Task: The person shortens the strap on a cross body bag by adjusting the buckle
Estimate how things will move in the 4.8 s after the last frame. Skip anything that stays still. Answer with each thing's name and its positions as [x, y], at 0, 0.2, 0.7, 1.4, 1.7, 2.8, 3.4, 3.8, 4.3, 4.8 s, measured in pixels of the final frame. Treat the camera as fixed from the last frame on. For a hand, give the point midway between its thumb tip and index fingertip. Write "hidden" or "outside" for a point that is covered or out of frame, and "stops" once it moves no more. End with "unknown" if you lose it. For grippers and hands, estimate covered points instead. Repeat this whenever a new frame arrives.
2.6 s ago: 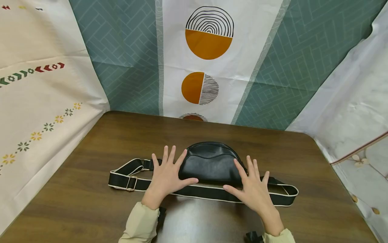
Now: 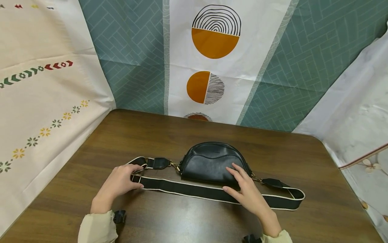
left hand: [141, 178] [139, 183] [138, 185] [136, 186] [137, 185] [151, 178] [164, 173] [168, 172] [175, 173] [185, 175]
right hand: [223, 178] [224, 178] [224, 179] [223, 181] [223, 181] [221, 183] [221, 184] [220, 184] [217, 185] [215, 185]

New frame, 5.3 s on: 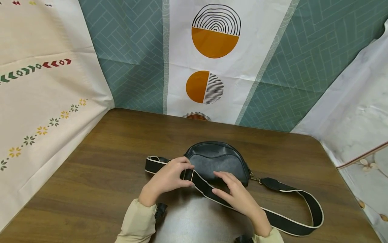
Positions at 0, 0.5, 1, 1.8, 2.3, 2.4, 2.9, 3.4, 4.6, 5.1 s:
black bag strap with white edges and buckle: [208, 191] [205, 187] [206, 182] [207, 183] [210, 180] [209, 180] [208, 183] stops
left hand: [192, 177] [197, 180] [204, 182] [206, 183] [206, 182] [206, 182] [205, 184] stops
right hand: [211, 182] [206, 179] [203, 179] [208, 185] [212, 181] [212, 180] [210, 181] [208, 182] [210, 185] [211, 187]

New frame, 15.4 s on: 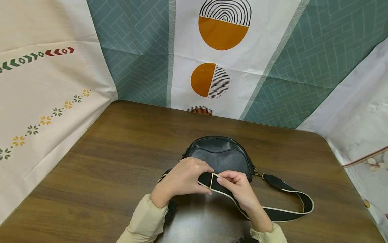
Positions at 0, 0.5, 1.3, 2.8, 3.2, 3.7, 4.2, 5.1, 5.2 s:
left hand: [211, 185] [211, 187] [209, 186] [215, 181] [217, 179] [216, 180] [210, 179] [198, 178] [196, 178]

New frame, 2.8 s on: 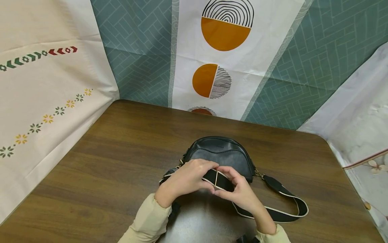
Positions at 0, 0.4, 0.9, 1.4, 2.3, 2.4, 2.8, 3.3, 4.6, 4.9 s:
left hand: [216, 181] [219, 179] [218, 179] [212, 179] [200, 177] [198, 178] [195, 179] [193, 181] [194, 184] [199, 185]
right hand: [214, 181] [210, 181] [213, 179] [216, 180] [219, 180] stops

